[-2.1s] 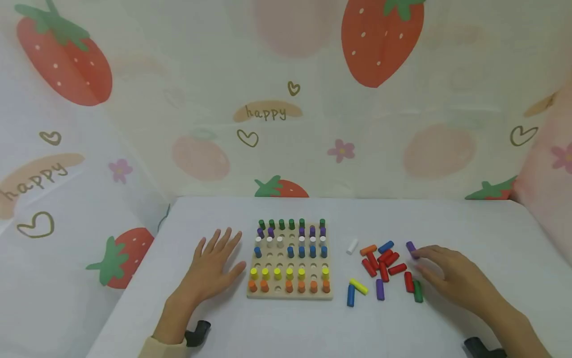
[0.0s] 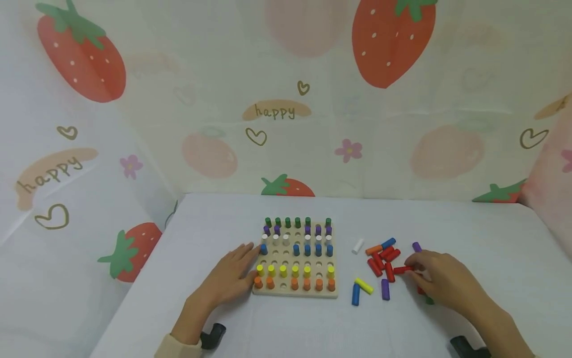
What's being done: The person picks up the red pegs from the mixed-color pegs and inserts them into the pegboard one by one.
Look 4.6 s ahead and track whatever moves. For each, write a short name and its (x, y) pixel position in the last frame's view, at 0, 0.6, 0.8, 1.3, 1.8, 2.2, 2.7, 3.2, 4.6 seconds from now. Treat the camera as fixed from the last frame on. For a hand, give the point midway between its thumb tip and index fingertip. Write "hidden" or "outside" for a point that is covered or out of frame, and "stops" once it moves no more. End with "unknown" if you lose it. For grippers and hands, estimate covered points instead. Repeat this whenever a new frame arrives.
red wooden peg: (402, 270) (375, 257) (355, 254) (316, 254) (301, 252) (289, 255) (277, 255) (270, 253) (263, 256)
right hand: (393, 268) (367, 256) (348, 251) (309, 250) (294, 249) (281, 252) (270, 252) (264, 251) (257, 252)

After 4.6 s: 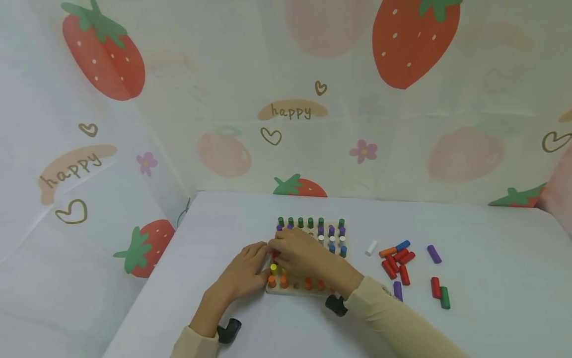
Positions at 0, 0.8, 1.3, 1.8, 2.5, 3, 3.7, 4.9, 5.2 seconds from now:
red wooden peg: (404, 274) (404, 274) hidden hidden (407, 278) (408, 277) (410, 277) (391, 271) (376, 264)
right hand: (270, 251) (304, 254) (342, 256) (371, 259) (392, 271) (398, 275) (403, 275) (379, 265) (365, 259)

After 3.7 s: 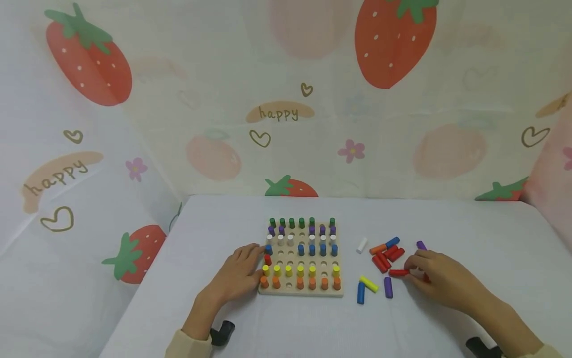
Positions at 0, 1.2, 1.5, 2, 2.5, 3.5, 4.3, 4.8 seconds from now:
red wooden peg: (399, 272) (379, 267) (364, 261) (344, 255) (326, 254) (299, 254) (281, 257) (278, 256)
right hand: (393, 272) (370, 263) (355, 257) (336, 251) (318, 250) (291, 252) (275, 252) (273, 253)

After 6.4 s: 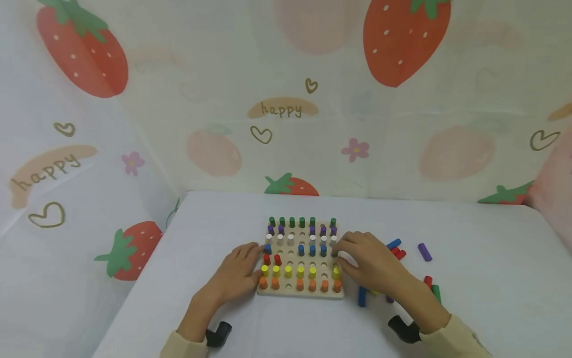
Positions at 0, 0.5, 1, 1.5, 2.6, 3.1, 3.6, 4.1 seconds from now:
right hand: (329, 253) (357, 258) (372, 261) (378, 262) (383, 265) (385, 263) (381, 260) (375, 257)

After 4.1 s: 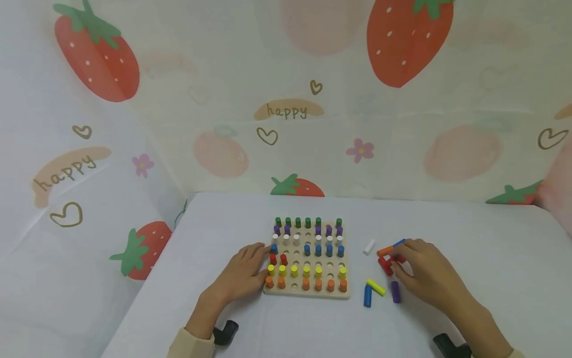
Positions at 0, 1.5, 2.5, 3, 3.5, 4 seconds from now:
red wooden peg: (391, 262) (324, 255) (297, 255) stops
right hand: (380, 257) (315, 254) (290, 255) stops

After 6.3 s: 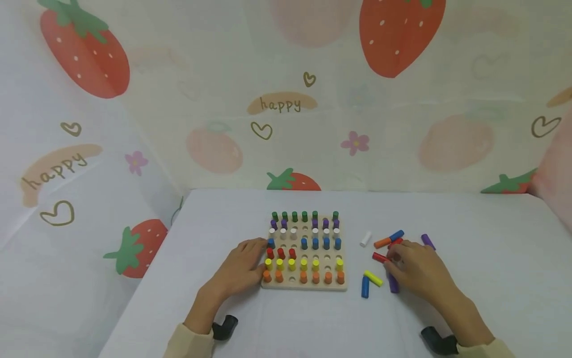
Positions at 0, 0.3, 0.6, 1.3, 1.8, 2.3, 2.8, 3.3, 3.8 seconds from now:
red wooden peg: (381, 259) (382, 258) (382, 257) (384, 254) (390, 255) (389, 256) (375, 256) (358, 255) (337, 252)
right hand: (375, 257) (376, 257) (376, 257) (378, 253) (380, 251) (378, 249) (366, 251) (348, 250) (328, 248)

